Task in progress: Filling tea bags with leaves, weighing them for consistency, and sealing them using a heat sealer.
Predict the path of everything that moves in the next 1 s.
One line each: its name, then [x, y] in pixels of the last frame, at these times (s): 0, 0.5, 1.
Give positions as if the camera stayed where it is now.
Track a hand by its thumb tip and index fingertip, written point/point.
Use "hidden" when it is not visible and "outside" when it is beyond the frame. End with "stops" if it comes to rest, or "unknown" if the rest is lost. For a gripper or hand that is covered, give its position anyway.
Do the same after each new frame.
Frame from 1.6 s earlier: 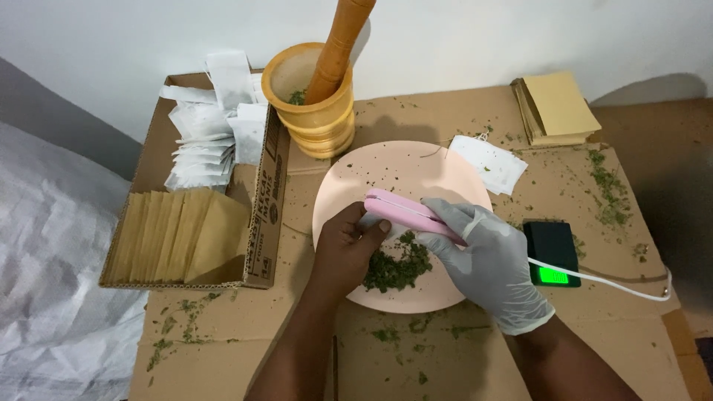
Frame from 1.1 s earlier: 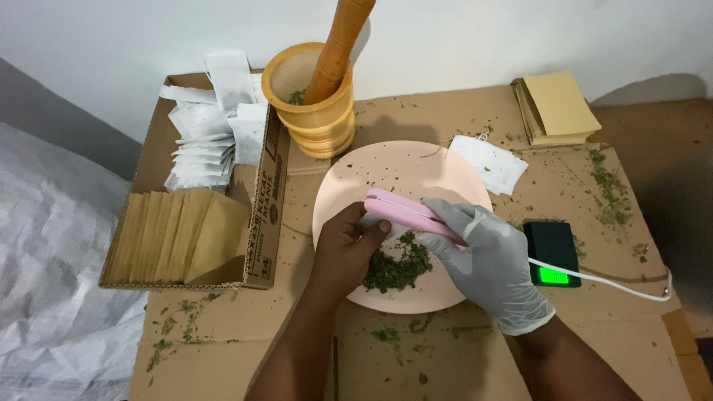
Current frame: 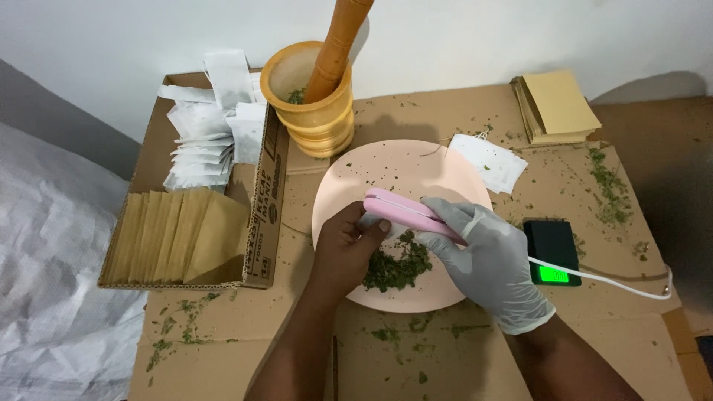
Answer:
pink heat sealer: [413, 214] [412, 214] [541, 146]
right hand: [421, 232]/[433, 197] [409, 231]/[422, 195] [541, 172]/[556, 145]

